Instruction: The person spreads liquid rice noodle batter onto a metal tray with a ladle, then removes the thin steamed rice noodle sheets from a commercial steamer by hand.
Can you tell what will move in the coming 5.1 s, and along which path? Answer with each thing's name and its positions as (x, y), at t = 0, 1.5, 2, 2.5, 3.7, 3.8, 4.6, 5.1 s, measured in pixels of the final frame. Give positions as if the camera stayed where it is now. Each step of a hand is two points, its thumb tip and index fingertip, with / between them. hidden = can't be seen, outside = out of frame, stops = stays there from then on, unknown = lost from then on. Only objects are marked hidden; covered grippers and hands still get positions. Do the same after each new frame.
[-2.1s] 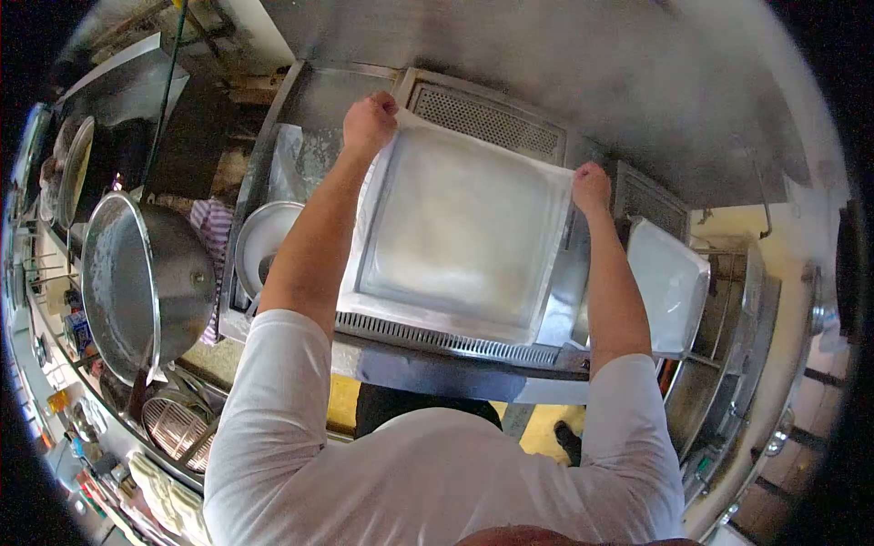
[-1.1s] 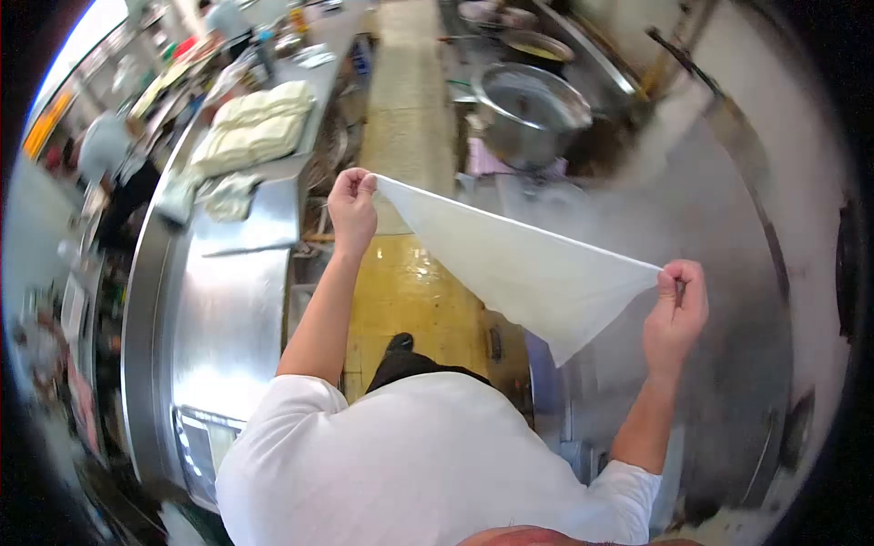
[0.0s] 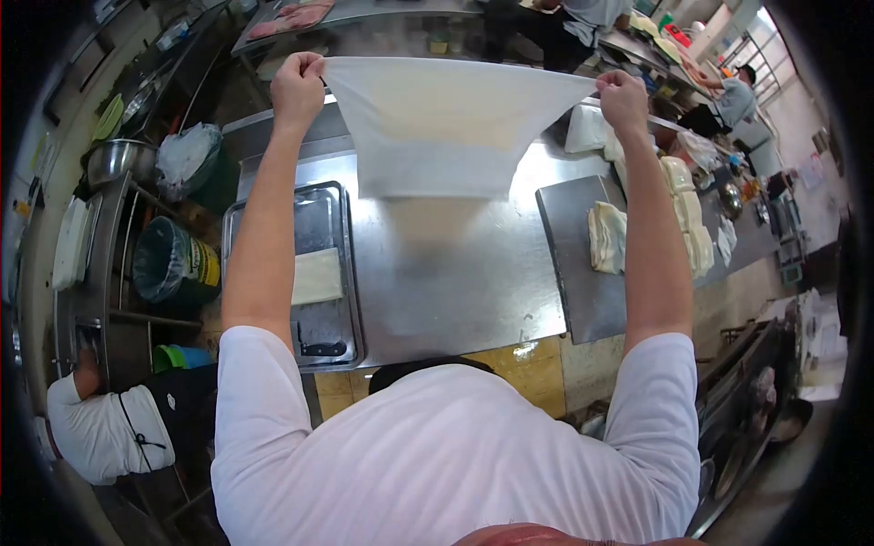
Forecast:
white cloth with rice noodle sheet: (440, 126) (440, 232) (442, 228) (446, 235) (444, 247) (445, 247) (451, 248) (463, 281)
left hand: (319, 61)/(317, 63) (433, 179)/(423, 161) (368, 165)/(359, 152) (360, 201)/(362, 195) (372, 171)/(353, 155) (371, 173)/(354, 157) (373, 242)/(370, 239) (406, 338)/(401, 320)
right hand: (600, 83)/(601, 80) (446, 166)/(456, 156) (493, 151)/(501, 141) (516, 191)/(517, 192) (496, 200)/(490, 184) (504, 194)/(499, 178) (521, 222)/(516, 219) (543, 330)/(538, 321)

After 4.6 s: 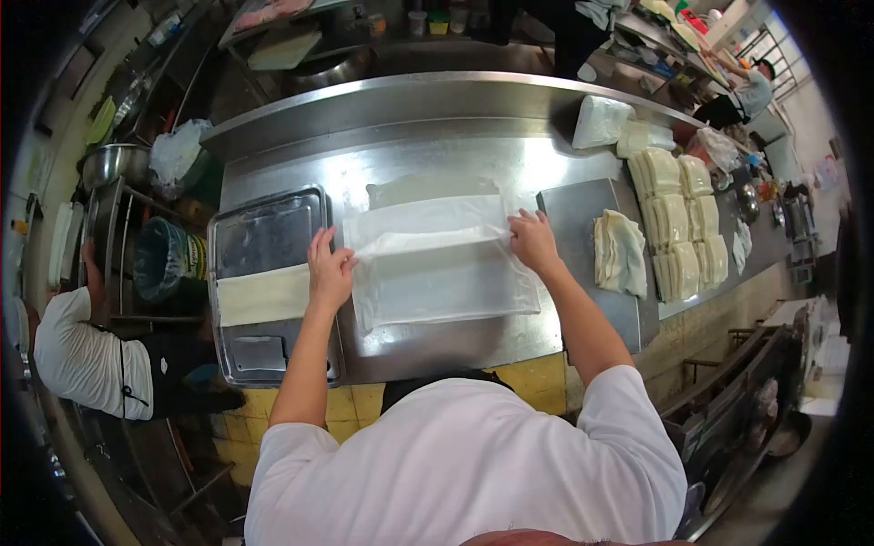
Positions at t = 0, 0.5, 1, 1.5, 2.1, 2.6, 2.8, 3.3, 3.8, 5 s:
white cloth with rice noodle sheet: (440, 259) (450, 299) (461, 312) (461, 312) (461, 312) hidden hidden hidden hidden hidden
left hand: (352, 259)/(348, 256) (385, 364)/(380, 346) (501, 410)/(507, 398) (461, 493)/(468, 491) outside outside outside outside outside unknown
right hand: (518, 233)/(513, 229) (535, 355)/(530, 345) (546, 412)/(544, 402) (463, 518)/(466, 511) outside outside outside outside outside unknown

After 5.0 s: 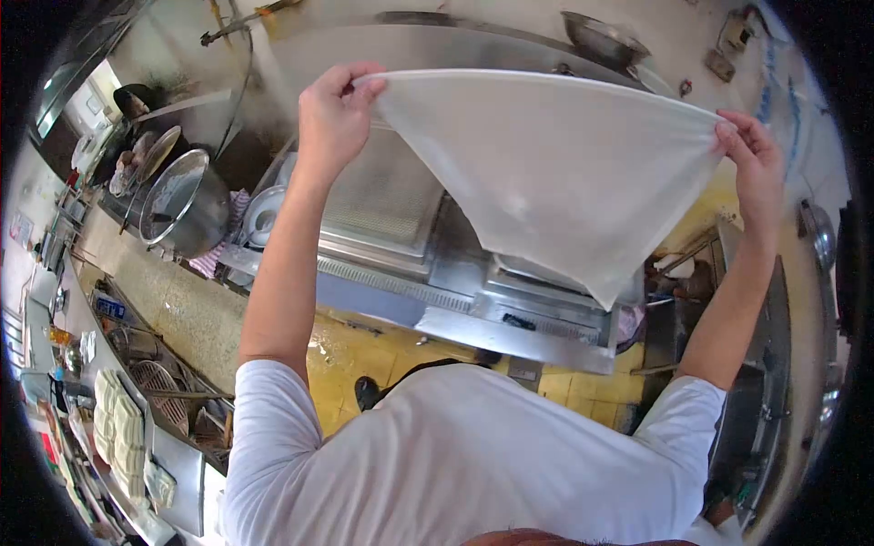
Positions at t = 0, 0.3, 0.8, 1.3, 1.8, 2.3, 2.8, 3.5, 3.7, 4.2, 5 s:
wet white steaming cloth: (553, 171) (363, 149) (262, 177) (312, 221) (357, 227) (371, 203) (380, 199) (355, 186) (354, 192) (356, 184) (357, 177)
left hand: (377, 79)/(374, 78) (212, 92)/(225, 90) (170, 114)/(180, 113) (256, 180)/(257, 184) (310, 185)/(309, 186) (333, 145)/(333, 146) (342, 134)/(343, 132) (338, 142)/(344, 132) (339, 145)/(346, 135) (331, 150)/(340, 136) (300, 216)/(305, 202)
right hand: (721, 125)/(716, 112) (584, 69)/(586, 69) (384, 75)/(392, 74) (411, 209)/(409, 209) (439, 208)/(443, 210) (451, 169)/(456, 170) (461, 157)/(468, 159) (350, 137)/(354, 137) (344, 139)/(346, 138) (315, 215)/(320, 209) (536, 270)/(539, 266)

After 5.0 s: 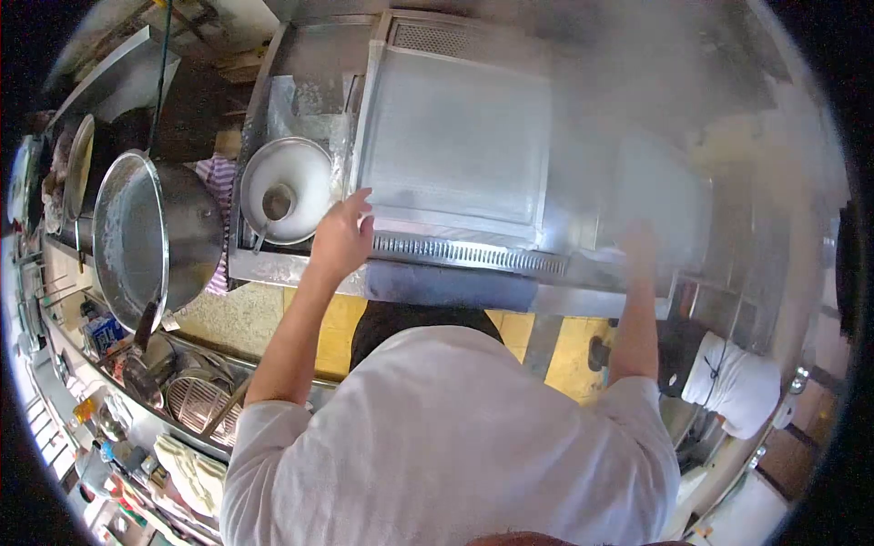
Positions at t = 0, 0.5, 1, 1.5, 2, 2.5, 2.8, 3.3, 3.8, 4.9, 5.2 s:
long ladle with wooden handle: (153, 307) (153, 307) (153, 307) (153, 307) (153, 307) (153, 307) (153, 307) (153, 307) (110, 270) (154, 284) (153, 267)
left hand: (369, 220)/(371, 195) (387, 267)/(386, 258) (358, 290)/(358, 279) (324, 331)/(325, 321) (309, 363)/(308, 353) (344, 327)/(345, 315) (342, 327)/(344, 315) (187, 371)/(177, 361) (145, 352)/(138, 339) (148, 335)/(141, 329) (148, 338)/(142, 331)
right hand: (630, 232)/(630, 225) (560, 94)/(572, 85) (533, 126)/(551, 92) (481, 167)/(487, 155) (391, 191)/(392, 197) (604, 207)/(605, 199) (621, 221)/(627, 228) (213, 319)/(176, 284) (84, 307)/(78, 287) (141, 320)/(144, 306) (133, 304)/(132, 289)

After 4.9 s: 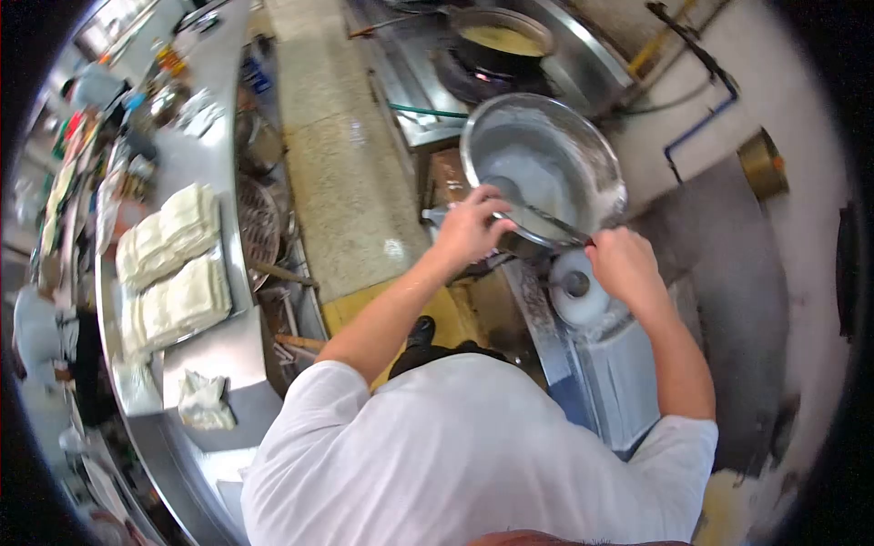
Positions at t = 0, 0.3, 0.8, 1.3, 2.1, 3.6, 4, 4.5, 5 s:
long ladle with wooden handle: (546, 218) (575, 224) (582, 225) (582, 225) (592, 222) (516, 117) (497, 113) (495, 117) (481, 119)
small metal cup scoop with handle: (575, 284) (575, 284) (575, 284) (575, 284) (575, 284) (575, 284) (579, 285) (654, 212) (538, 186)
left hand: (510, 224)/(505, 208) (511, 226)/(506, 211) (514, 226)/(508, 212) (511, 225)/(509, 210) (512, 225)/(507, 212) (528, 118)/(522, 107) (507, 106)/(504, 90) (503, 110)/(500, 96) (492, 120)/(491, 105)
right hand: (593, 252)/(605, 255) (618, 251)/(630, 251) (626, 248)/(636, 250) (621, 251)/(631, 253) (631, 245)/(636, 245) (595, 281)/(594, 282) (560, 279)/(557, 292) (638, 231)/(631, 226) (549, 198)/(551, 202)

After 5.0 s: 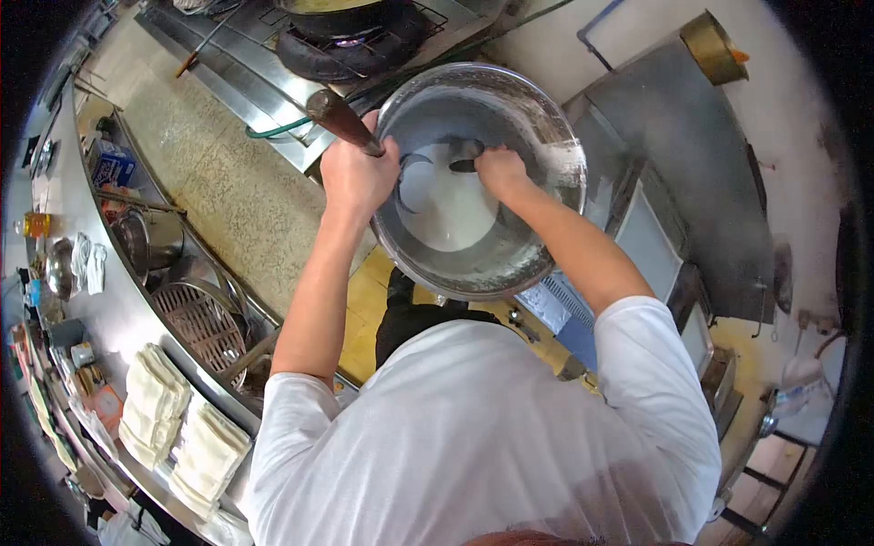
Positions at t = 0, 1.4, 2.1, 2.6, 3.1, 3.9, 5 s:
large steel batter pot: (474, 180) (471, 158) stops
long ladle with wooden handle: (376, 147) (391, 117) (438, 140) stops
small metal cup scoop with handle: (466, 154) (530, 175) (674, 267) (667, 282) (652, 290) (674, 272) (675, 313)
left hand: (389, 138)/(379, 114) (406, 104)/(386, 93) (564, 224)/(559, 197) (629, 305)/(635, 289) (623, 299)/(626, 289) (616, 290)/(618, 281) (662, 277)/(662, 249)
right hand: (486, 168)/(488, 168) (572, 214)/(563, 222) (677, 292)/(671, 292) (662, 294)/(661, 299) (646, 307)/(646, 310) (664, 290)/(663, 286) (662, 342)/(670, 326)

